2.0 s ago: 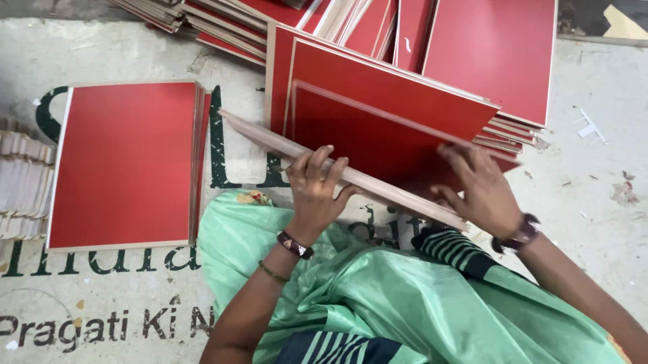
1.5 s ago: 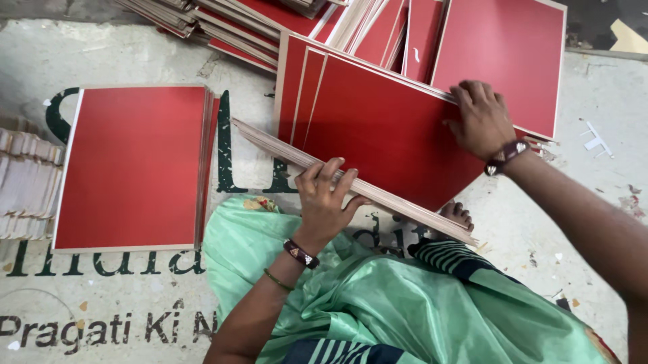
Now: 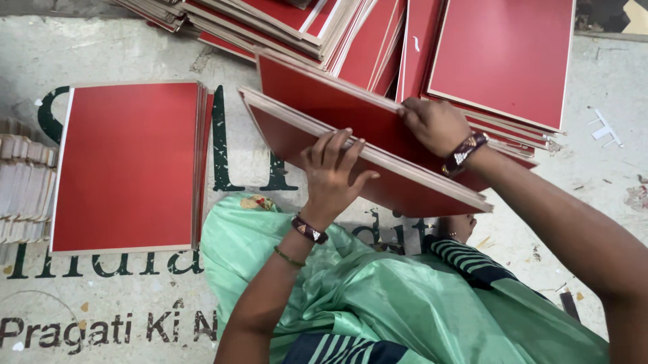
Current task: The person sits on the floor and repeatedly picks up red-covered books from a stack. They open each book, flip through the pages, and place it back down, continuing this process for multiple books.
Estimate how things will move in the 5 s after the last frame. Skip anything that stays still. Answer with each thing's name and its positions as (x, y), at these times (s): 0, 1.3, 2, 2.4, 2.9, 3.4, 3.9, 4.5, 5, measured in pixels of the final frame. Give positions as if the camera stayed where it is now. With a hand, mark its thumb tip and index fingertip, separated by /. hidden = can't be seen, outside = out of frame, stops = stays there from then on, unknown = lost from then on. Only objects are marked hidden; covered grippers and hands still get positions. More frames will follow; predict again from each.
bundle of red cover boards: (362, 167) (332, 212) (364, 163) (363, 159) (357, 171) (343, 194) (358, 166) (352, 175) (358, 169)
bundle of red cover boards: (375, 116) (371, 131) (374, 114) (373, 112) (376, 123) (372, 134) (370, 121) (364, 128) (365, 125)
left hand: (376, 174)/(362, 141) (334, 226)/(326, 219) (377, 169)/(360, 136) (380, 166)/(365, 131) (371, 181)/(352, 152) (354, 204)/(339, 184) (373, 176)/(357, 143) (365, 183)/(352, 155) (367, 177)/(356, 148)
right hand: (404, 112)/(404, 110) (405, 100)/(423, 99) (387, 142)/(407, 117) (386, 142)/(407, 118) (402, 113)/(412, 104) (411, 119)/(390, 113) (384, 157)/(384, 129) (378, 157)/(382, 130) (377, 153)/(376, 138)

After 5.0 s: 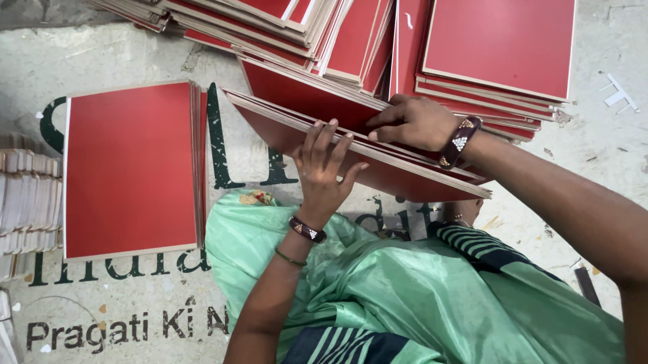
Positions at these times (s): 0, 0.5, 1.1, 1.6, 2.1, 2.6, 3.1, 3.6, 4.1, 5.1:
bundle of red cover boards: (354, 157) (353, 160) (355, 168) (355, 169) (351, 174) (349, 178) (341, 192) (341, 182) (341, 185) (342, 195)
bundle of red cover boards: (359, 111) (360, 109) (373, 118) (358, 130) (354, 142) (354, 149) (373, 126) (373, 123) (354, 140) (360, 131)
left hand: (365, 165)/(350, 136) (365, 169)/(348, 140) (360, 177)/(345, 150) (362, 180)/(346, 157) (359, 186)/(339, 163) (355, 186)/(337, 163) (346, 199)/(330, 177) (349, 194)/(334, 172) (345, 195)/(329, 173) (341, 206)/(330, 193)
right hand: (373, 139)/(372, 124) (370, 141)/(372, 122) (382, 134)/(381, 118) (361, 155)/(356, 147) (351, 160)/(347, 158) (347, 158)/(348, 157) (372, 91)/(369, 89) (376, 98)/(381, 85) (349, 155)/(345, 133) (372, 122)/(350, 111)

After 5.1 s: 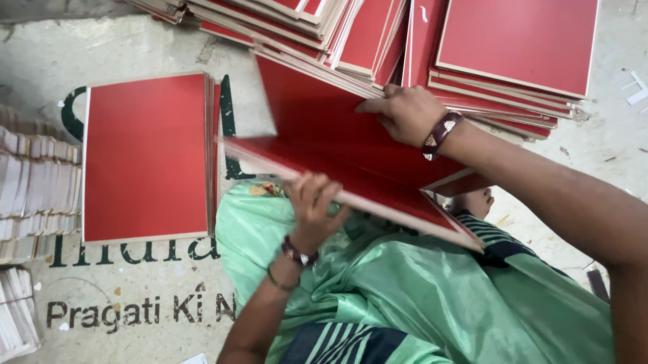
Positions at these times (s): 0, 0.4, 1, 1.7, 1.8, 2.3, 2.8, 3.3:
bundle of red cover boards: (349, 190) (335, 201) (342, 214) (361, 192) (360, 191) (361, 191) (359, 205) (351, 219)
bundle of red cover boards: (370, 126) (370, 127) (377, 124) (366, 135) (366, 134) (365, 132) (377, 132) (349, 176)
left hand: (348, 201)/(338, 188) (328, 219)/(313, 205) (342, 226)/(332, 205) (357, 189)/(346, 165) (356, 187)/(346, 164) (354, 190)/(344, 169) (351, 203)/(338, 186) (342, 217)/(326, 199)
right hand: (383, 117)/(361, 106) (382, 117)/(361, 106) (381, 109)/(368, 104) (355, 165)/(339, 125) (356, 168)/(339, 126) (360, 157)/(339, 128) (371, 135)/(365, 129) (347, 200)/(337, 193)

